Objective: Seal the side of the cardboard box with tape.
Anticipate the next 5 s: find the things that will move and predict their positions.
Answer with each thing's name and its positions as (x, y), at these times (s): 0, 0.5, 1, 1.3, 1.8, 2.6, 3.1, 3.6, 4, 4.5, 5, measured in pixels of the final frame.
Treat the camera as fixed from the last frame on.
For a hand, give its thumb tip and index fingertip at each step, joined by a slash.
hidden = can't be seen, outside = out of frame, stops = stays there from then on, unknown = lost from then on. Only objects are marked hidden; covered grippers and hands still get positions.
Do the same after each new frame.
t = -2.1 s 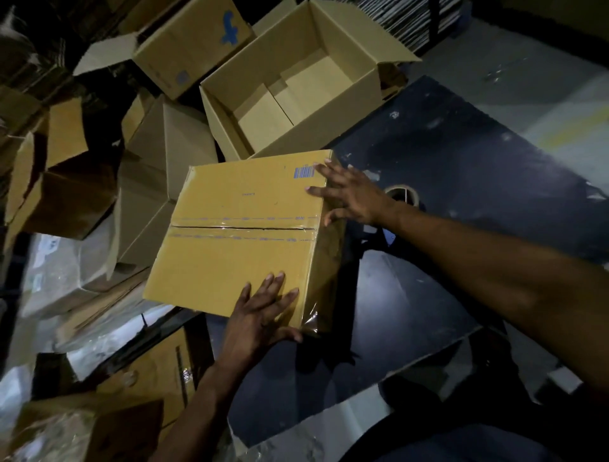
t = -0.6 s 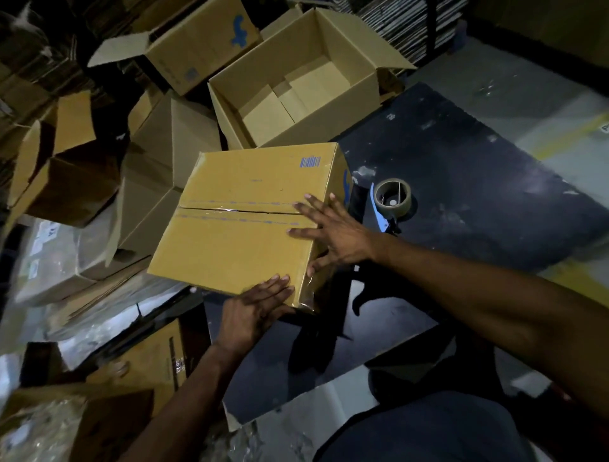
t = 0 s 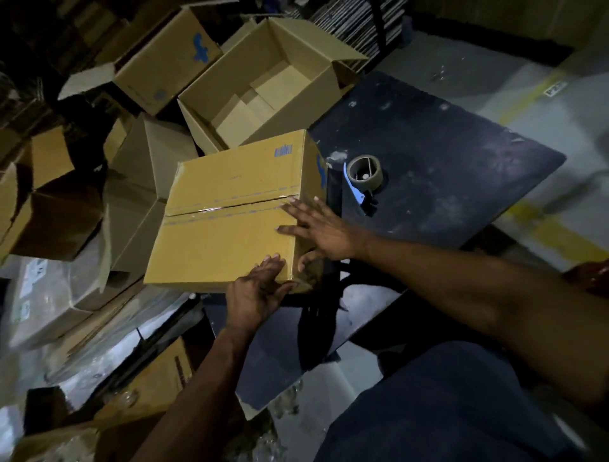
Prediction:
closed yellow cardboard box: (240, 211) (240, 211) (240, 211) (240, 211) (240, 211) (240, 226) (231, 247) (226, 279) (226, 276) (217, 259) (215, 264)
left hand: (293, 279)/(282, 258) (299, 275)/(281, 252) (301, 270)/(278, 250) (302, 266)/(278, 252) (294, 280)/(280, 258) (278, 294)/(270, 282) (260, 312)/(251, 293) (199, 336)/(192, 323) (301, 279)/(266, 267) (213, 318)/(206, 310) (281, 301)/(241, 280)
right hand: (298, 263)/(280, 221) (325, 284)/(281, 221) (305, 281)/(284, 211) (299, 269)/(288, 207) (295, 265)/(286, 211) (284, 275)/(282, 238) (290, 255)/(277, 244) (233, 340)/(236, 342) (270, 196)/(279, 173) (288, 307)/(275, 298) (275, 235)/(271, 218)

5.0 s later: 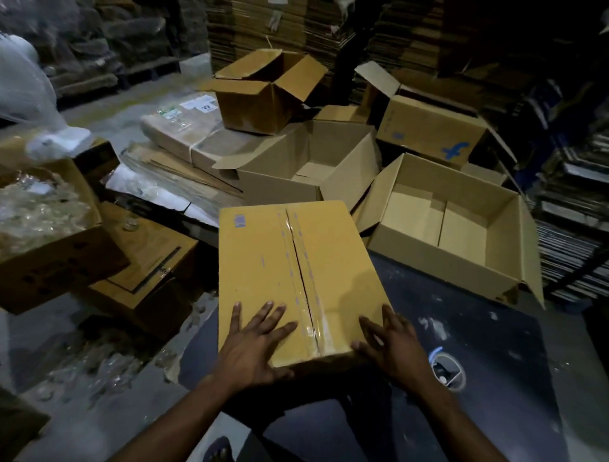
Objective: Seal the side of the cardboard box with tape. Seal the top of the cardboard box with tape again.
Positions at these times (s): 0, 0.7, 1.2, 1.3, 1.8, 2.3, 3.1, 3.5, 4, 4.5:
closed yellow cardboard box: (297, 281) (324, 291) stops
blue tape dispenser with tape roll: (446, 371) (437, 372) (416, 379) (431, 388) (430, 364) (375, 336) (355, 312) (340, 322) (326, 333) hidden
left hand: (297, 371)/(295, 315) (382, 365)/(366, 318) (390, 357)/(371, 310) (390, 355)/(369, 309) (381, 347)/(389, 366) (339, 307)/(359, 327) (326, 295)/(339, 308) (290, 318)/(292, 319) (198, 355)/(198, 362) (216, 350)/(213, 383)
right hand: (356, 337)/(362, 313) (446, 360)/(435, 337) (442, 370)/(424, 365) (447, 378)/(436, 370) (463, 367)/(450, 331) (390, 356)/(382, 309) (363, 340)/(360, 293) (357, 349)/(346, 297) (342, 358)/(310, 327) unknown

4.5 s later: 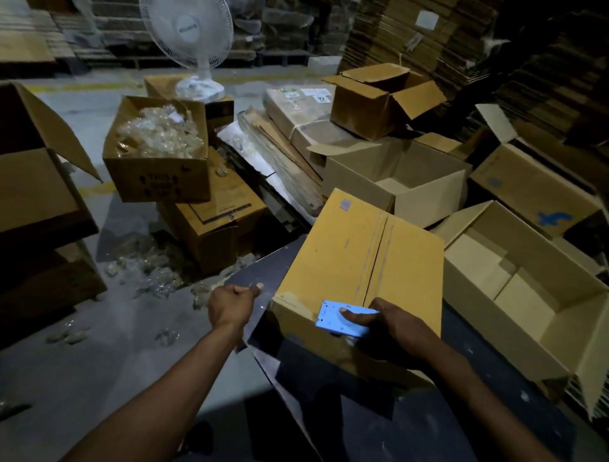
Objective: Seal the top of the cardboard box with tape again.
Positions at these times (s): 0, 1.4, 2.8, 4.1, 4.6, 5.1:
blue tape dispenser with tape roll: hidden (325, 318) (380, 351) (441, 383) (487, 413) (490, 434)
left hand: (261, 283)/(250, 305) (273, 297)/(270, 325) (290, 317)/(310, 303) (352, 360)/(357, 328) (374, 359)/(400, 348) (389, 383)/(401, 350)

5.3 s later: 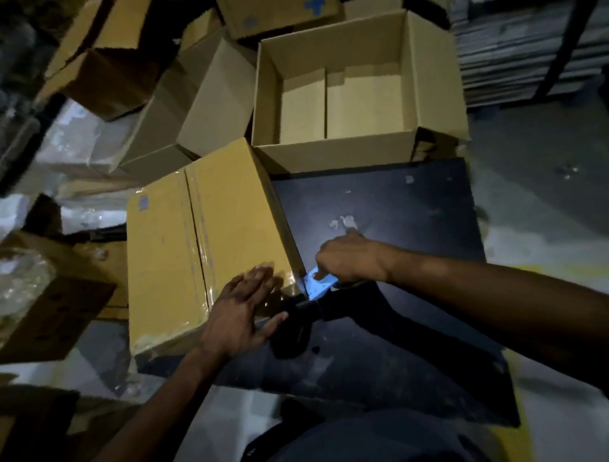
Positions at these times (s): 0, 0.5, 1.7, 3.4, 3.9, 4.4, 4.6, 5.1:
blue tape dispenser with tape roll: (327, 281) (360, 291) (383, 273) stops
left hand: (282, 308)/(276, 269) (308, 303)/(301, 278) (315, 245)/(327, 240) (315, 247)/(330, 235) unknown
right hand: (335, 271)/(330, 268) (345, 280)/(348, 272) (321, 285)/(337, 258) (337, 267)/(339, 261) unknown

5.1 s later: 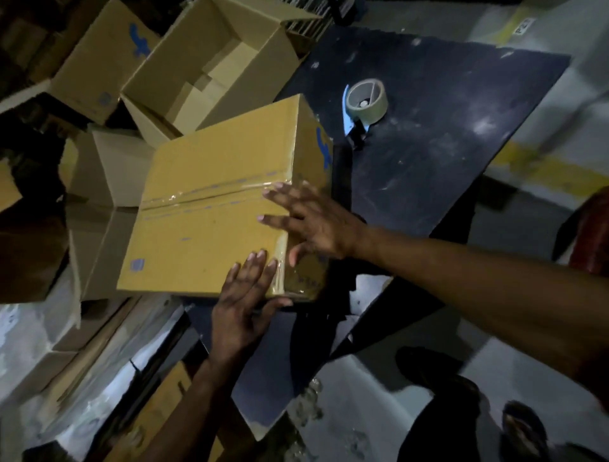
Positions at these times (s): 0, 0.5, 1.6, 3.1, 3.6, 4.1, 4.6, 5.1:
closed yellow cardboard box: (233, 205) (233, 205) (233, 205) (229, 267) (217, 270) (237, 285) (231, 280) (234, 271)
left hand: (285, 290)/(271, 255) (287, 288)/(268, 253) (286, 288)/(261, 254) (209, 383)/(196, 363) (218, 337)/(198, 320) (251, 233)/(217, 240) (243, 238)/(208, 239) (136, 263)/(125, 283)
right hand: (284, 254)/(263, 209) (287, 274)/(267, 213) (283, 269)/(265, 213) (305, 276)/(292, 247) (244, 317)/(273, 306) (235, 132)/(260, 145) (249, 137)/(260, 144) (216, 238)/(264, 202)

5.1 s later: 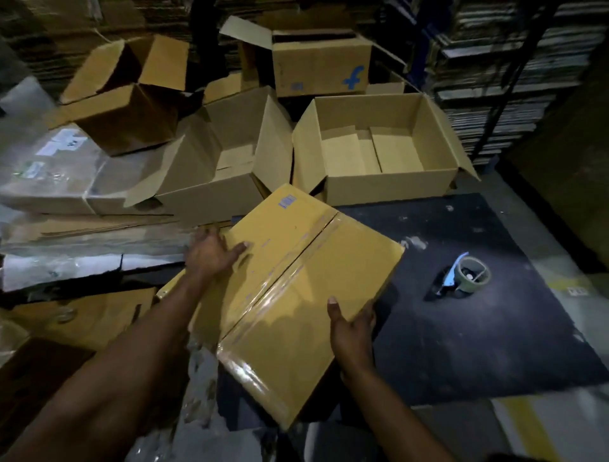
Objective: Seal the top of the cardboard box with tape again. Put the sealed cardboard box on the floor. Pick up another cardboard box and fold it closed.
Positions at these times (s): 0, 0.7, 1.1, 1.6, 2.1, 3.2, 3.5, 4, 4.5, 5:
closed yellow cardboard box: (285, 291) (417, 206) outside (586, 268) (541, 313) hidden hidden hidden hidden hidden
wide open tan cardboard box: (379, 148) (379, 148) (379, 148) (379, 148) (379, 148) (379, 148) (382, 150) (398, 137) (369, 176) (366, 228)
left hand: (247, 237)/(217, 234) (369, 148)/(338, 156) outside/(562, 134) (563, 267)/(538, 240) (526, 325)/(513, 295) (363, 179)/(350, 165) (341, 187)/(327, 176) (368, 160)/(343, 154) (335, 213)/(294, 232) (344, 275)/(280, 292)
right hand: (334, 292)/(372, 291) (497, 193)/(500, 188) outside outside (548, 339)/(561, 324) (398, 179)/(390, 157) (387, 177)/(381, 179) (411, 135)/(404, 132) (400, 209)/(386, 202) (377, 278)/(354, 255)

